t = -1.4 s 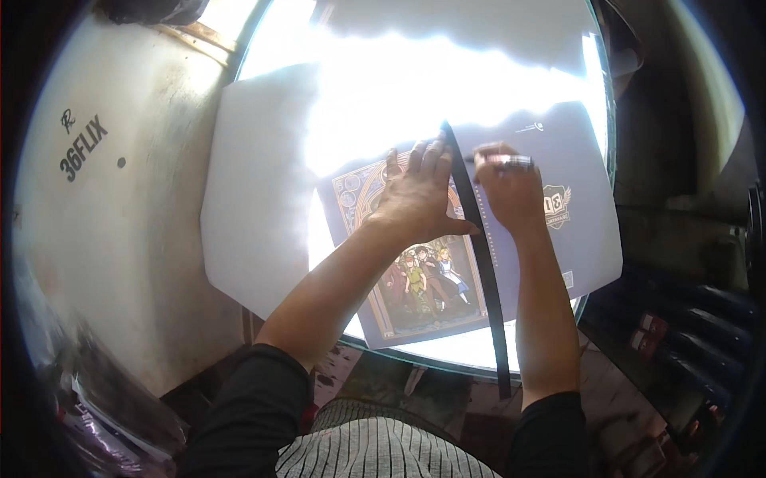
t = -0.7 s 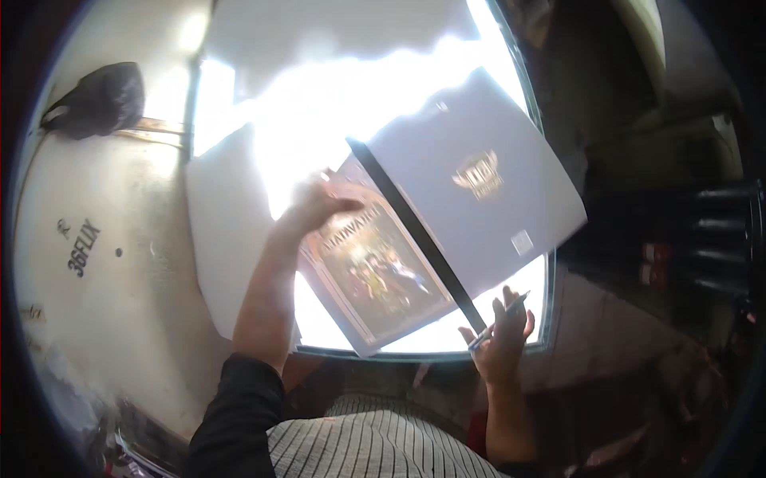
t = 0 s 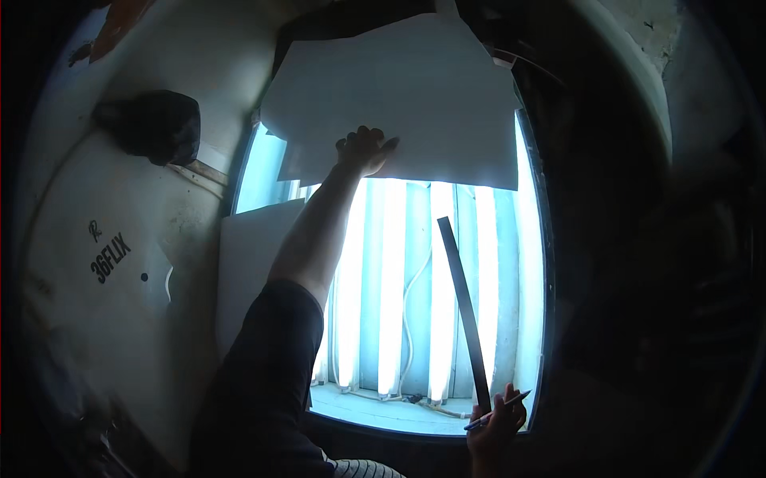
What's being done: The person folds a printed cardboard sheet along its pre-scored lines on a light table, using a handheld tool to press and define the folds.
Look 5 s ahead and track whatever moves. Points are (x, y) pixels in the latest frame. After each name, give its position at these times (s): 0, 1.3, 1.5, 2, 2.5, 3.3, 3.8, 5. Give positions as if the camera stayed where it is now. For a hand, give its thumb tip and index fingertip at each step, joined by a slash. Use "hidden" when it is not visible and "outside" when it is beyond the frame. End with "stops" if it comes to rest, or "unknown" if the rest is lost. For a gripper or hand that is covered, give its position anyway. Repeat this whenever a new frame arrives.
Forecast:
printed cardboard cover sheet: (395, 114) (396, 319) (400, 320) (396, 318) (396, 318) (396, 318) (396, 317) (400, 327)
long dark ruler: (468, 313) (518, 336) (479, 313) (471, 301) (468, 303) (469, 301) (469, 304) (464, 334)
pen-like tool with red label: (497, 410) (519, 457) (524, 419) (492, 409) (488, 410) (489, 410) (488, 410) (493, 447)
left hand: (400, 138)/(380, 135) (432, 303)/(411, 264) (432, 292)/(414, 255) (446, 250)/(434, 212) (444, 251)/(432, 212) unknown
right hand: (481, 406)/(501, 389) (516, 443)/(532, 433) (494, 415)/(510, 404) (481, 403)/(486, 389) (478, 408)/(481, 394) (478, 409)/(480, 394) (479, 410)/(479, 394) (476, 443)/(484, 436)

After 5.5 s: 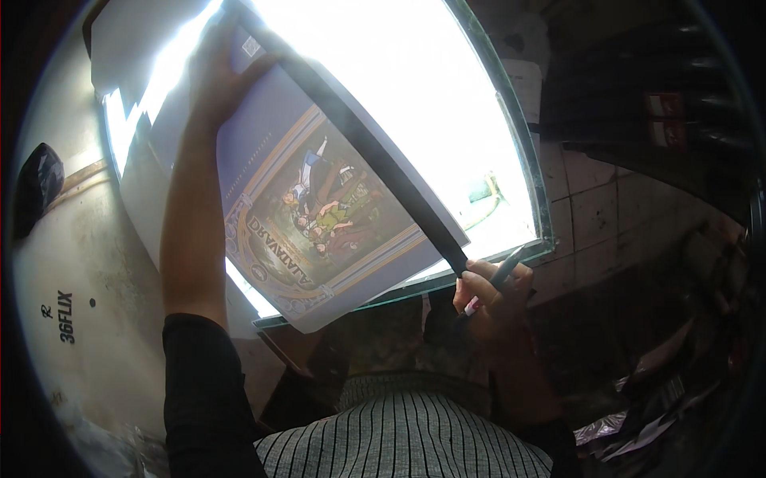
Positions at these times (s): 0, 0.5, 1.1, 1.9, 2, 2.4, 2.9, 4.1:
long dark ruler: (353, 129) (355, 130) (353, 129) (345, 106) (343, 105) (345, 102) (354, 114) (339, 84)
pen-like tool with red label: (488, 288) (493, 286) (493, 285) (503, 285) (501, 282) (504, 281) (499, 285) outside
left hand: (268, 54)/(236, 10) (270, 52)/(236, 9) (270, 54)/(236, 10) (294, 64)/(240, 14) (292, 64)/(235, 16) (299, 64)/(239, 15) (289, 56)/(242, 12) (310, 64)/(248, 10)
right hand: (463, 278)/(466, 272) (464, 277)/(471, 270) (462, 277)/(470, 271) (474, 277)/(480, 274) (473, 274)/(479, 272) (476, 272)/(483, 270) (472, 276)/(473, 277) outside

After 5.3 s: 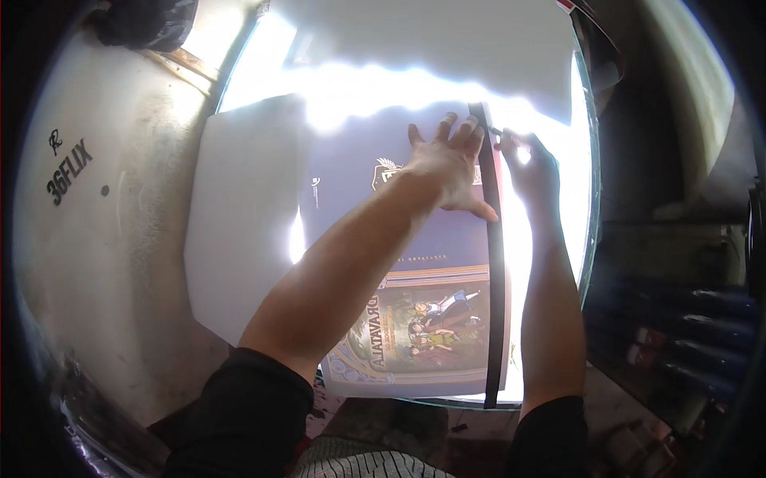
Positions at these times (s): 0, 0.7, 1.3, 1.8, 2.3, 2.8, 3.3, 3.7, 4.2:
printed cardboard cover sheet: (405, 251) (408, 256) (454, 265) (474, 265) (468, 258) (468, 257) (473, 267) (465, 273) (465, 272)
long dark ruler: (496, 251) (480, 270) (520, 273) (525, 274) (467, 269) (467, 269) (468, 276) (460, 286) (461, 286)
pen-like tool with red label: (512, 140) (504, 438) (546, 413) (527, 421) (482, 419) stops
left hand: (492, 219)/(476, 123) (474, 204)/(455, 107) (481, 321)/(489, 247) (461, 247)/(464, 197) (452, 220)/(449, 171) (453, 222)/(451, 171) (459, 244)/(454, 164) (451, 247)/(456, 162) (445, 242)/(466, 163)
right hand: (505, 138)/(506, 132) (499, 423)/(506, 413) (522, 402)/(559, 391) (516, 409)/(535, 403) (467, 408)/(484, 397) (466, 409)/(482, 398) (465, 408)/(484, 398) stops

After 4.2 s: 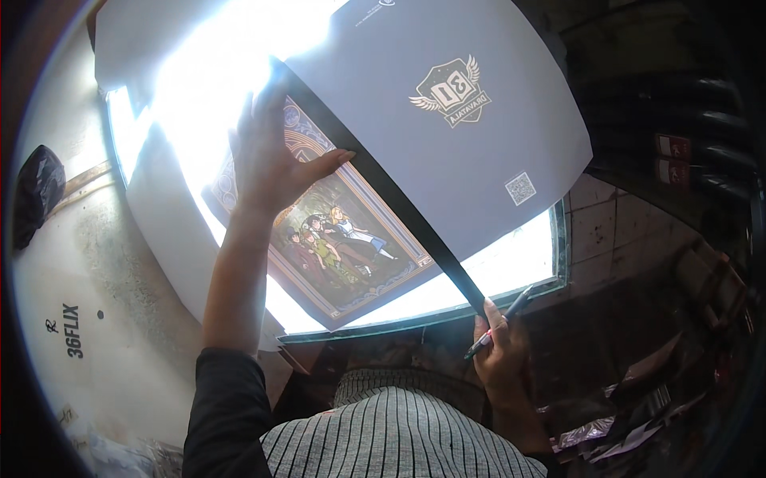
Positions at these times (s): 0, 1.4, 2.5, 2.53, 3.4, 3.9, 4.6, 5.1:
long dark ruler: (385, 188) (384, 187) (387, 169) (390, 169) (396, 194) (399, 189) (402, 183) (385, 194)
pen-like tool with red label: (498, 324) (498, 323) (503, 321) (503, 322) (564, 304) (337, 40) (535, 332) (497, 316)
left hand: (344, 149)/(289, 65) (350, 154)/(287, 71) (358, 160)/(287, 79) (360, 158)/(290, 77) (364, 170)/(284, 72) unknown
right hand: (478, 318)/(488, 295) (479, 317)/(486, 296) (484, 316)/(491, 295) (485, 316)/(493, 296) (548, 307)/(569, 281) (299, 51)/(307, 45) (518, 317)/(526, 304) (478, 327)/(487, 303)

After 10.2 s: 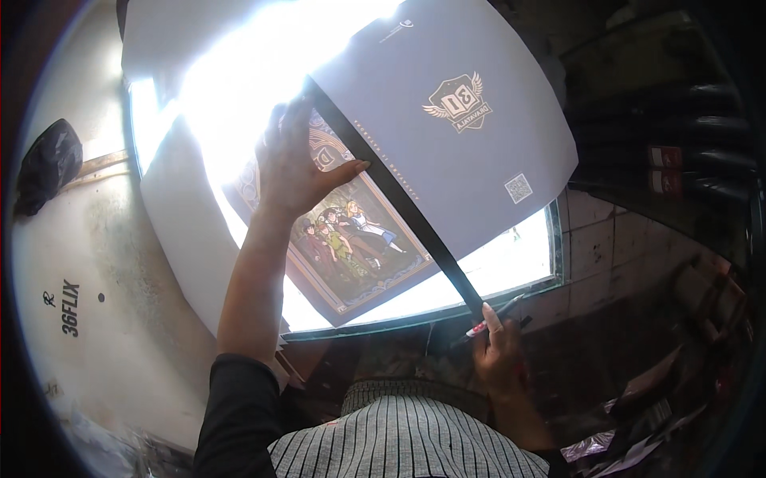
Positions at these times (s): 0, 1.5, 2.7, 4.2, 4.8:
printed cardboard cover sheet: (385, 170) (399, 160) (392, 169) (389, 166) (387, 164)
long dark ruler: (397, 197) (403, 183) (402, 196) (394, 176) (390, 174)
pen-like tool with red label: (493, 317) (496, 317) (502, 318) (360, 60) (524, 322)
right hand: (481, 324)/(486, 302) (490, 323)/(496, 303) (482, 327)/(488, 304) (326, 67)/(328, 59) (503, 311)/(503, 305)

